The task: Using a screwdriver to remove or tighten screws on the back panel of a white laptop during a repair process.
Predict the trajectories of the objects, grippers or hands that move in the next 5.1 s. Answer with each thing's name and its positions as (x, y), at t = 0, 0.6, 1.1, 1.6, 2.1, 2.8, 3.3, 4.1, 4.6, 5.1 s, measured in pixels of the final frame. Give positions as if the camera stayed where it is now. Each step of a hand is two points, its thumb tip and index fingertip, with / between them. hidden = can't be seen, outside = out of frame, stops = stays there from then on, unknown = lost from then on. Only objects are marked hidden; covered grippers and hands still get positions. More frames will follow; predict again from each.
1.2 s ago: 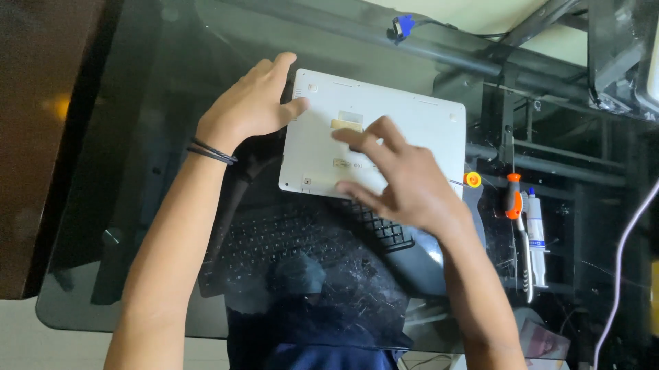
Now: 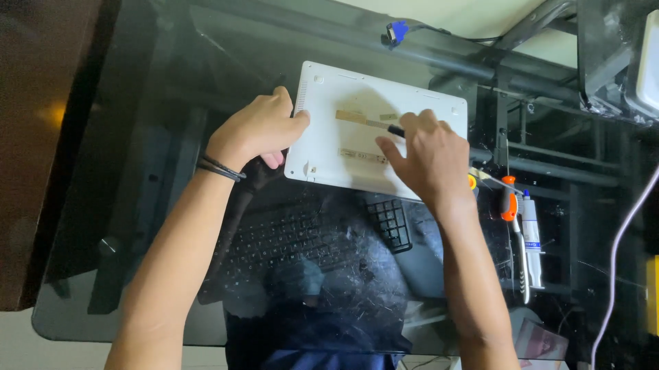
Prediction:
black and blue screwdriver: (422, 141) (450, 142) (456, 138) (483, 135) (596, 130) (356, 92) (332, 106) (315, 109) (319, 95) (329, 78)
left hand: (305, 119)/(276, 103) (324, 113)/(290, 105) (341, 108)/(299, 111) (315, 90)/(288, 88) (301, 97)/(304, 96) (305, 105)/(305, 97) (312, 101)/(282, 68) (330, 101)/(333, 110) (330, 98)/(302, 109) (334, 84)/(329, 108)
right hand: (379, 139)/(407, 130) (420, 134)/(462, 134) (432, 131)/(463, 123) (452, 115)/(466, 119) (619, 103)/(568, 125) (344, 103)/(347, 84) (351, 121)/(311, 92) (317, 118)/(295, 111) (302, 106)/(295, 113) (326, 87)/(289, 60)

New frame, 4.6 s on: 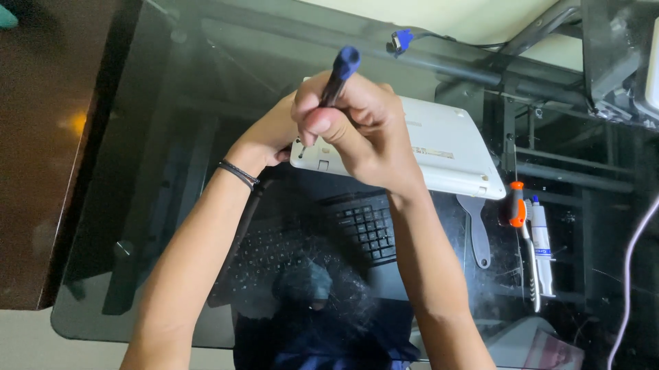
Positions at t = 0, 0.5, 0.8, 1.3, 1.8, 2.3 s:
black and blue screwdriver: (325, 105) (335, 89) (330, 95) (326, 83) (343, 104) (324, 102)
left hand: (337, 107)/(310, 117) (340, 93)/(336, 116) (337, 96)/(343, 106) (337, 93)/(325, 111) (328, 101)/(333, 81) (337, 102)/(359, 100)
right hand: (309, 115)/(302, 122) (332, 98)/(297, 72) (325, 101)/(312, 101) (312, 91)/(295, 74) (335, 112)/(318, 126) (346, 97)/(294, 82)

